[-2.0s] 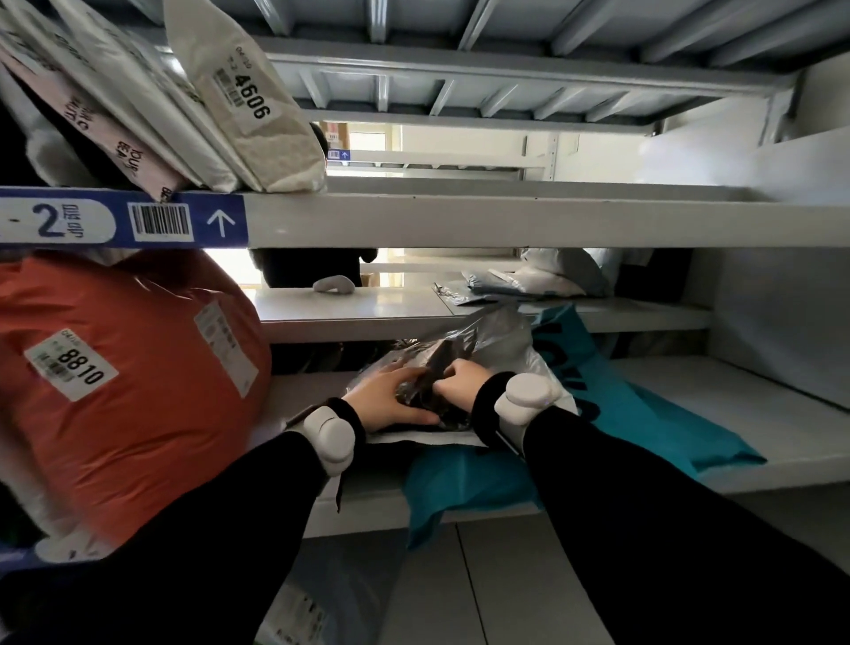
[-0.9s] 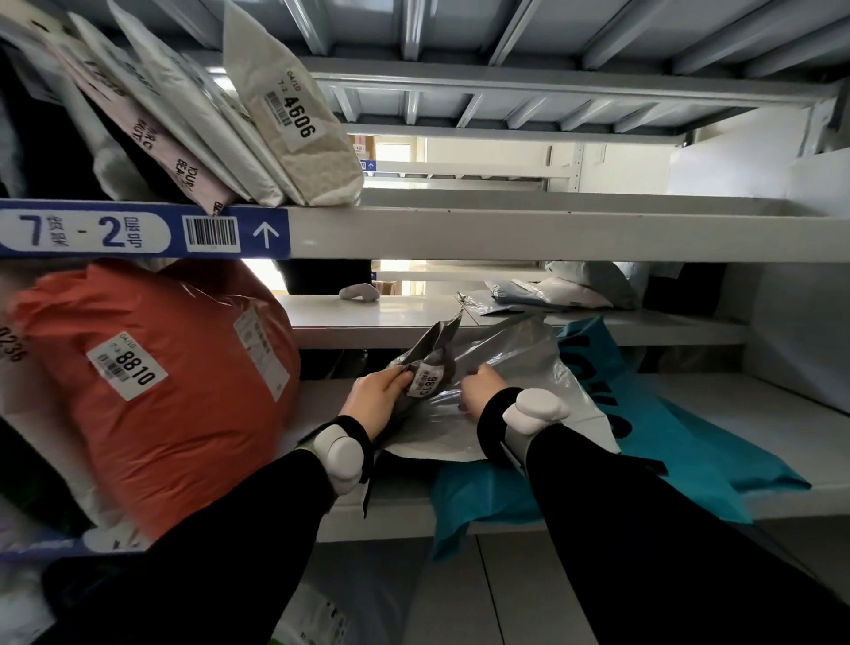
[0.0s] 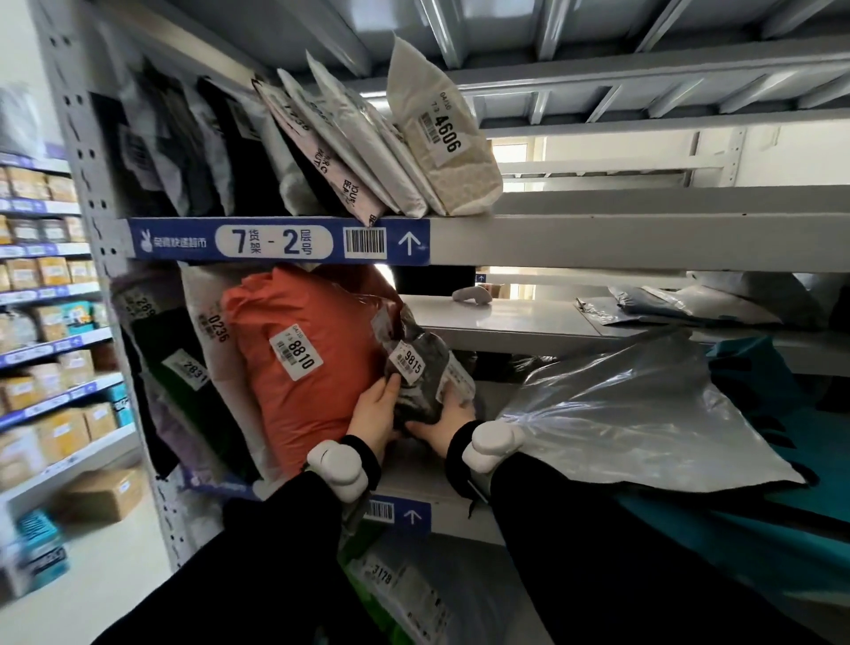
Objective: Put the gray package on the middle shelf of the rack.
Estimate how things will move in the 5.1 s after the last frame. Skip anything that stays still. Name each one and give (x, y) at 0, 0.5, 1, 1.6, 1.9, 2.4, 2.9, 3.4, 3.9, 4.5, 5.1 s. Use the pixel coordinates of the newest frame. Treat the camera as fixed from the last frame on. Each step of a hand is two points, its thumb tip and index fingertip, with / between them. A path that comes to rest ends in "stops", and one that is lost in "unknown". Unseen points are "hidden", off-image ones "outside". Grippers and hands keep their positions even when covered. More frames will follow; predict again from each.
small dark gray package (9815): (428, 372) (424, 378) (428, 385) (439, 402) stops
large light gray package (7806): (637, 415) (637, 415) (637, 415) (673, 412) (661, 411) (643, 416) (644, 415) (641, 399) (554, 361) (470, 364) (424, 376)
left hand: (396, 378)/(409, 376) (388, 395)/(389, 398) (391, 412)/(397, 442) (498, 402)/(501, 431) (622, 426)/(622, 421) (762, 511)/(718, 444) (694, 450)/(707, 463) (647, 384)/(653, 388) (515, 320)/(536, 321) (408, 287)/(443, 301) (332, 319)/(376, 322)
right hand: (401, 422)/(444, 376) (395, 434)/(447, 385) (403, 447)/(456, 406) (496, 415)/(519, 398) (601, 411)/(618, 397) (736, 455)/(760, 462) (751, 437)/(757, 450) (680, 436)/(669, 433) (562, 415)/(557, 406) (477, 396)/(482, 369) (436, 406)/(452, 380)

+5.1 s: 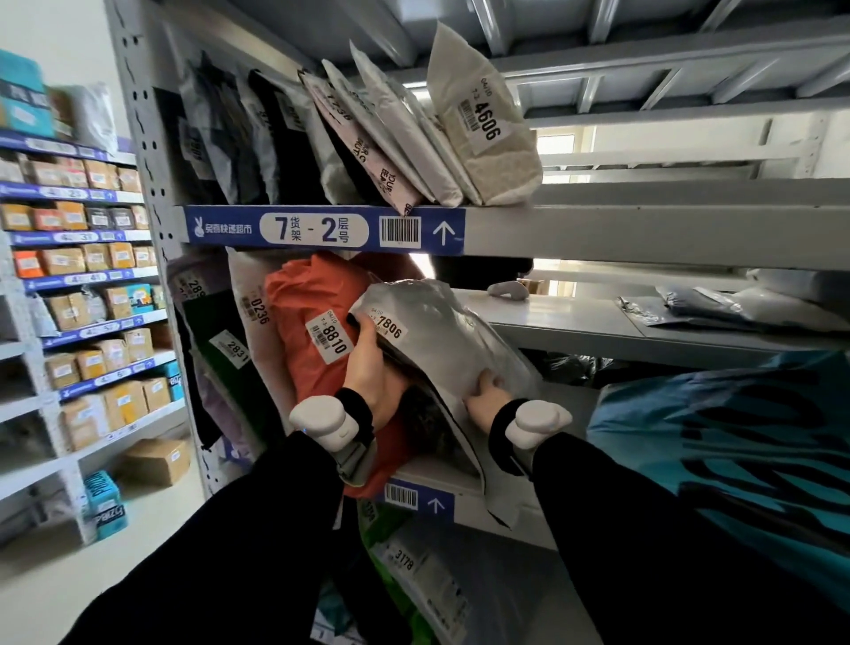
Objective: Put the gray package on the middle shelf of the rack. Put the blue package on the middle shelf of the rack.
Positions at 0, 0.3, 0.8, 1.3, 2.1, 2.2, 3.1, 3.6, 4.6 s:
large light gray package (7806): (454, 366) (452, 361) (457, 372) (471, 396) (385, 304) stops
teal blue package (9798): (737, 446) (737, 446) (737, 446) (737, 446) outside outside outside outside (656, 379)
left hand: (367, 306)/(410, 311) (353, 326)/(394, 327) (364, 337)/(381, 356) (475, 344)/(489, 359) outside outside outside outside (542, 291)/(553, 293)
right hand: (466, 398)/(484, 373) (472, 398)/(491, 369) (477, 407)/(488, 389) (524, 389)/(533, 376) (800, 409)/(797, 405) (847, 420)/(842, 411) outside outside/(843, 425) (650, 353)/(640, 352)

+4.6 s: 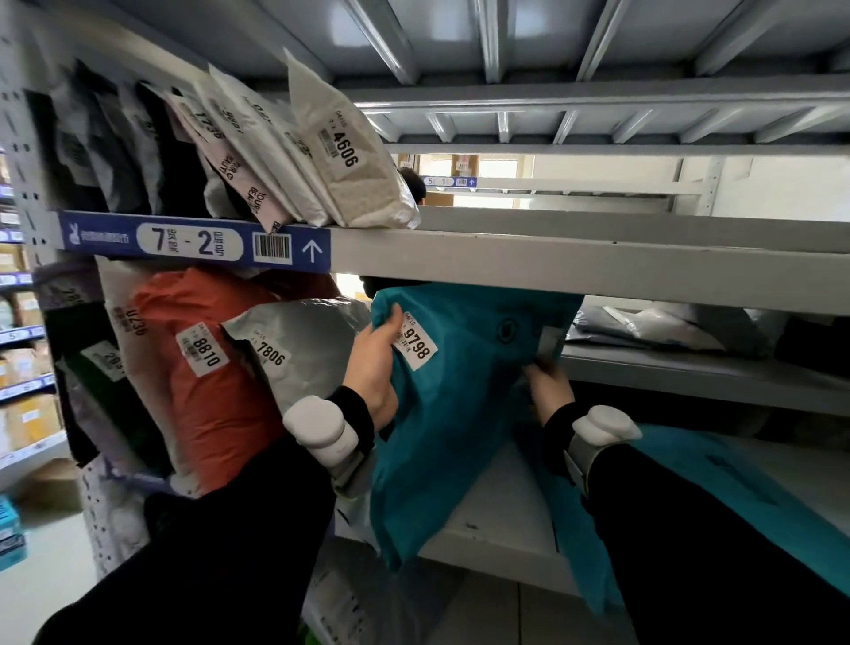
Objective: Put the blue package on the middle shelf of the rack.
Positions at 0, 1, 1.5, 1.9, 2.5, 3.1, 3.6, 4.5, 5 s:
teal blue package (9798): (452, 392) (385, 411) (386, 413) (386, 413) (400, 412) (366, 405) stops
teal blue package (1086): (724, 499) (724, 499) (724, 499) (724, 499) (724, 499) (724, 499) (724, 499) (673, 517) (678, 511)
left hand: (403, 308)/(418, 311) (273, 344)/(293, 342) (281, 363)/(269, 351) (269, 365)/(240, 354) (357, 355)/(316, 307) (575, 399)/(537, 343) (807, 515)/(748, 424) outside/(778, 530) (733, 574)/(759, 518)
right hand: (517, 368)/(516, 367) (379, 395)/(392, 390) (382, 400)/(396, 395) (388, 404)/(403, 400) (459, 391)/(470, 391) (648, 407)/(656, 407) (828, 466)/(829, 467) outside outside

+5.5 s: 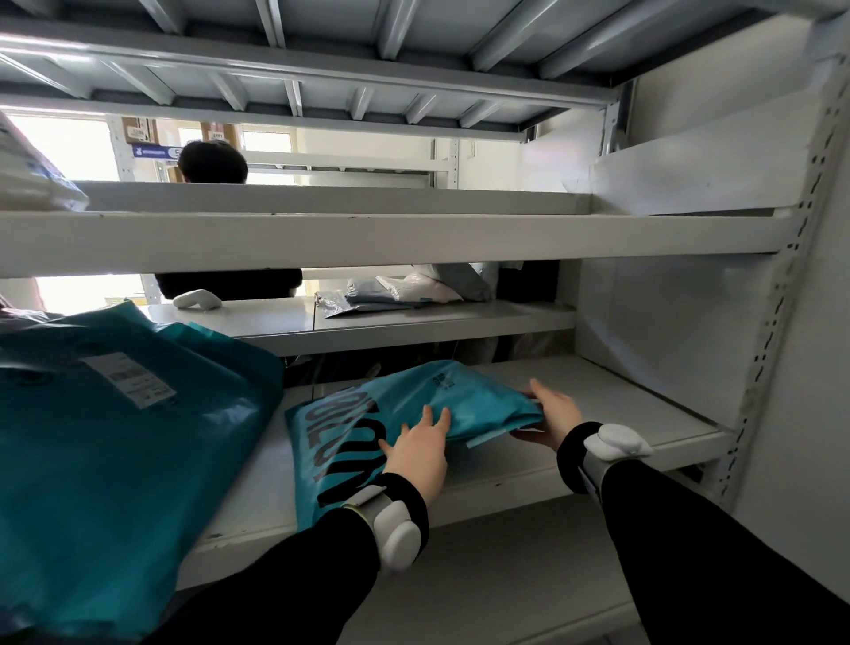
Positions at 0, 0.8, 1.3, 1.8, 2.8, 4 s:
teal blue package (1086): (405, 426) (338, 375) (251, 389) (200, 405) (146, 427) (151, 440)
left hand: (419, 444)/(442, 401) (320, 383)/(315, 349) (205, 378)/(204, 346) (129, 397)/(138, 374) (99, 444)/(82, 441) (107, 462)/(111, 511)
right hand: (527, 382)/(516, 398) (345, 440)/(351, 396) (263, 425)/(286, 369) (213, 435)/(241, 371) (153, 445)/(201, 413) (179, 455)/(225, 413)

